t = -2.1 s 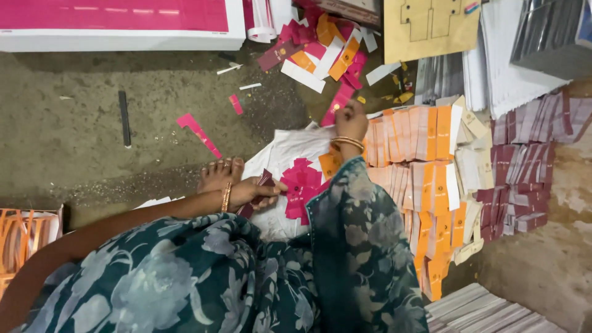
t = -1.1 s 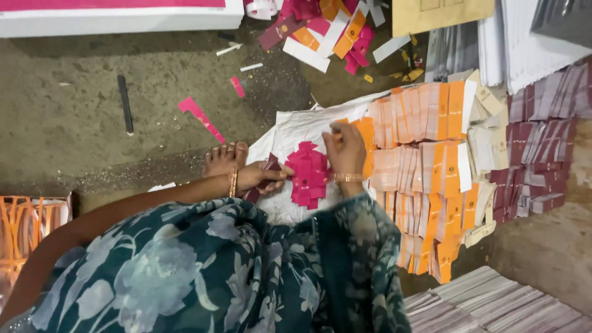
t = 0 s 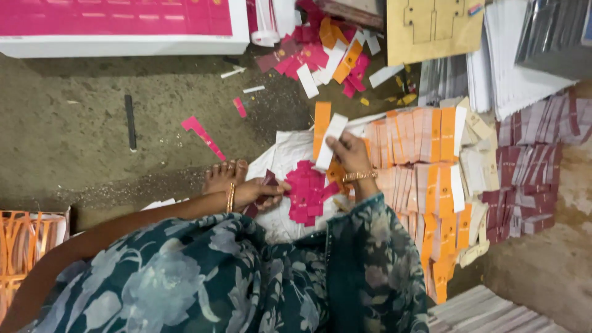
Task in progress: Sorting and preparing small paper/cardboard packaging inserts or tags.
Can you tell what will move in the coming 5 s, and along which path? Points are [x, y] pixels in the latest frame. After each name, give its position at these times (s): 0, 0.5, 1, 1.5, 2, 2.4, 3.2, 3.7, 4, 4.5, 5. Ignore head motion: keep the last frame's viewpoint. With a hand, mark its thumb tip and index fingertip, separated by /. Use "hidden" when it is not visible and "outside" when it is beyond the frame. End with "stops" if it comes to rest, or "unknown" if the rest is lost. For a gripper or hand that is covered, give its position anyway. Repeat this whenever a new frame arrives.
white-backed orange tag: [330, 142] [366, 172] [369, 182] [360, 183] hidden hidden hidden hidden hidden hidden hidden
orange paper tag: [321, 130] [344, 158] [344, 158] [344, 158] [344, 158] [344, 158] hidden hidden hidden hidden hidden
maroon paper tag: [276, 56] [276, 56] [276, 56] [276, 56] [276, 56] [276, 56] [264, 58] [284, 62] [290, 163] [269, 202] [267, 191]
heap of mixed paper tags: [325, 54] [325, 54] [325, 54] [325, 54] [325, 54] [325, 54] [325, 54] [325, 54] [325, 54] [325, 54] [319, 42]
left hand: [269, 188]/[266, 183] [283, 189]/[291, 190] [285, 191]/[293, 192] [283, 190]/[291, 189] [285, 191]/[292, 191] [283, 189]/[291, 189] [273, 196]/[259, 173] [270, 190]/[262, 170] [262, 192]/[247, 163] [245, 181]/[241, 161] [276, 185]/[242, 156]
right hand: [330, 137]/[330, 139] [364, 173]/[369, 170] [371, 188]/[372, 187] [363, 194]/[363, 192] [334, 193]/[344, 199] [320, 193]/[317, 183] [291, 65]/[277, 47] [299, 78]/[300, 68] [304, 167]/[302, 164] [320, 142]/[332, 133] [325, 34]/[357, 18]

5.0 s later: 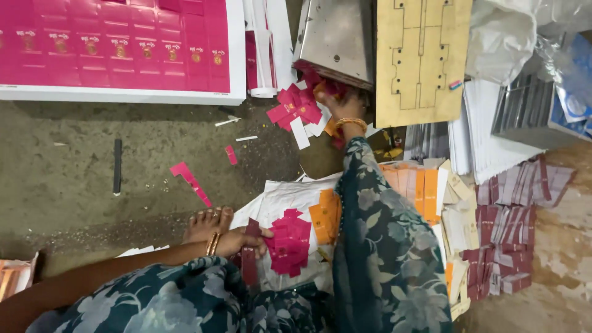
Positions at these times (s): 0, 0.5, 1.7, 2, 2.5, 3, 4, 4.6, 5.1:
bunch of maroon tags: [250, 250] [254, 250] [249, 248] [251, 244] [253, 244] [241, 250] [248, 242] [254, 239] [253, 232]
heap of mixed paper tags: [313, 106] [276, 130] [266, 147] stops
pink paper tag: hidden [330, 145] [347, 155] [348, 154] [378, 138] [364, 132] [329, 181] [277, 274] [280, 253]
white-backed paper tag: [372, 136] [372, 136] [372, 136] [372, 136] [375, 129] [366, 135] [336, 155] [270, 272] [279, 248]
white-backed pink tag: [300, 132] [271, 159] [246, 182] stops
left hand: [259, 245]/[227, 209] [260, 248]/[227, 210] [245, 240]/[231, 209] [242, 236]/[232, 208] [234, 230]/[232, 209] [226, 239]/[219, 215] [260, 239]/[229, 215] [271, 243]/[279, 242] [273, 241]/[268, 235]
right hand: [318, 97]/[349, 85] [259, 142]/[280, 111] [351, 162]/[355, 153] [351, 159]/[354, 149] [385, 133]/[392, 135] [384, 130]/[389, 131] [337, 175]/[334, 176] [278, 260]/[268, 263] [283, 264]/[275, 256]

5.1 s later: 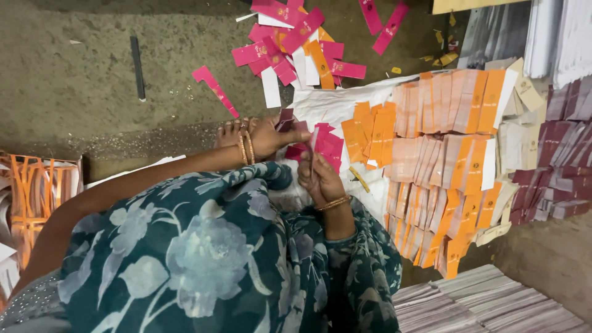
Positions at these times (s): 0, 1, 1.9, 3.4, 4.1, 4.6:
bunch of maroon tags: [284, 128] [271, 134] [277, 156] [289, 145] [277, 87] [288, 100]
pink paper tag: [312, 153] [307, 130] hidden hidden hidden hidden
white-backed pink tag: outside outside outside [376, 7] [305, 87] [308, 128]
left hand: [306, 137]/[300, 133] [283, 125]/[290, 123] [293, 158]/[304, 162] [296, 151]/[268, 115] [303, 89]/[303, 91] [308, 108]/[310, 102]
right hand: [313, 166]/[305, 159] [292, 152]/[287, 151] [358, 102]/[366, 103] [369, 22]/[385, 10] [319, 99]/[320, 94] [317, 134]/[318, 121]

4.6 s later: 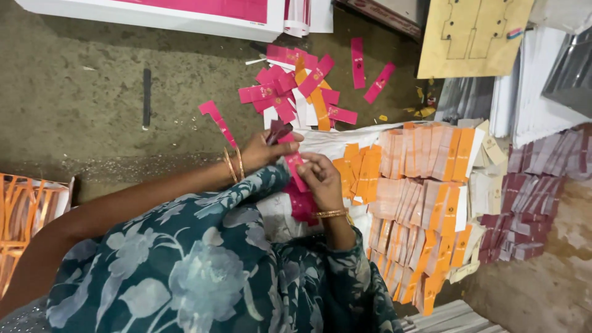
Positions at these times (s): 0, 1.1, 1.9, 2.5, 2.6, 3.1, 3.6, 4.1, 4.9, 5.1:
bunch of maroon tags: [276, 135] [276, 178] [289, 185] [317, 187] [320, 180] [325, 173] [482, 209] hidden hidden hidden
white-backed pink tag: [294, 162] [306, 174] hidden hidden hidden hidden hidden hidden hidden hidden
left hand: [294, 144]/[297, 137] [277, 184]/[261, 158] [289, 173]/[288, 163] [354, 172]/[338, 185] [351, 163]/[333, 179] [349, 175]/[333, 182] [327, 179]/[332, 168] [298, 161]/[300, 156] [272, 201]/[263, 202] [271, 200]/[262, 201]
right hand: [302, 168]/[304, 156] [352, 126]/[361, 115] [314, 212]/[325, 192] [310, 208]/[308, 194] [313, 205]/[312, 190] [316, 205]/[327, 175] [468, 228]/[478, 219] [514, 185]/[512, 187] [479, 198]/[476, 199] [351, 183]/[362, 175]

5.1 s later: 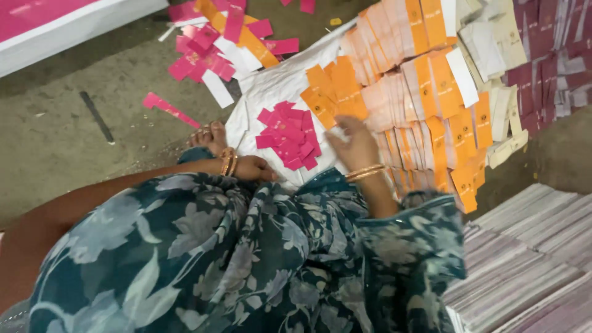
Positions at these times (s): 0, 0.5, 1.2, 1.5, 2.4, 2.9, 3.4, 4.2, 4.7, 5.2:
pink paper tag: [235, 19] [235, 19] [252, 18] [282, 109] [286, 132] hidden hidden hidden hidden hidden
orange paper tag: [258, 48] [258, 48] [258, 48] [258, 48] [304, 40] [328, 109] [328, 105] hidden hidden hidden
pink paper tag: hidden hidden hidden [225, 49] [200, 58] [258, 70] [304, 132] [284, 135] hidden hidden
bunch of pink tags: hidden hidden hidden hidden [193, 62] [193, 62] [204, 64] [194, 60] [244, 83] [253, 102]
orange paper tag: hidden [210, 16] [210, 16] [210, 16] [210, 16] [210, 16] [210, 16] [227, 15] outside outside
left hand: [275, 178]/[270, 181] [284, 159]/[286, 163] [222, 52]/[206, 28] [234, 66]/[218, 45] [192, 72]/[193, 73] [246, 87]/[247, 85] [230, 93]/[210, 54] [208, 73]/[211, 76] [265, 108]/[254, 85] [263, 121]/[264, 107]
right hand: [329, 131]/[340, 118] [276, 66]/[282, 53] [267, 33]/[271, 31] [297, 107]/[296, 107] [311, 38]/[312, 32] [324, 81]/[323, 75] [305, 130]/[308, 124] [278, 114]/[277, 107] [274, 95]/[275, 108] [294, 87]/[294, 92]

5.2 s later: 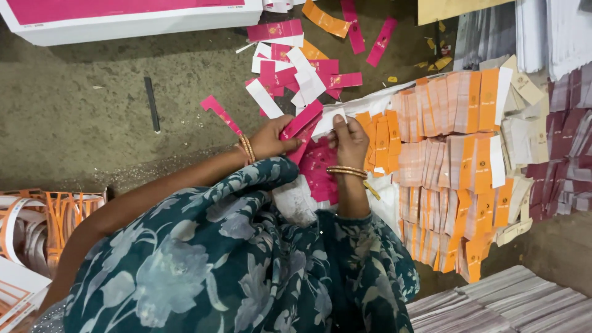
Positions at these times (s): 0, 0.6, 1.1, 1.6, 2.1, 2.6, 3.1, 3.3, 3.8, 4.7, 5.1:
bunch of pink tags: [302, 127] [300, 110] [298, 120] [329, 150] [326, 153] [326, 153] [326, 153] [326, 153] [326, 153] [326, 153] hidden
white-backed pink tag: [264, 99] [264, 99] [264, 99] [264, 99] [269, 101] [271, 89] [268, 88] [268, 84] [270, 81] [284, 91] [316, 141]
left hand: [300, 143]/[303, 129] [298, 126]/[301, 113] [299, 127]/[303, 117] [273, 125]/[277, 100] [262, 113]/[266, 75] [274, 106]/[259, 81] [266, 103]/[250, 69] [266, 102]/[256, 83] [262, 90]/[259, 76] [271, 109]/[263, 99] [311, 163]/[304, 153]
right hand: [337, 117]/[333, 120] [320, 140]/[319, 133] [316, 137]/[316, 125] [332, 154]/[329, 152] [329, 153]/[336, 140] [324, 151]/[332, 139] [323, 152]/[331, 141] [322, 152]/[329, 141] [322, 151]/[327, 140] [318, 154]/[323, 143] [312, 144]/[308, 144]

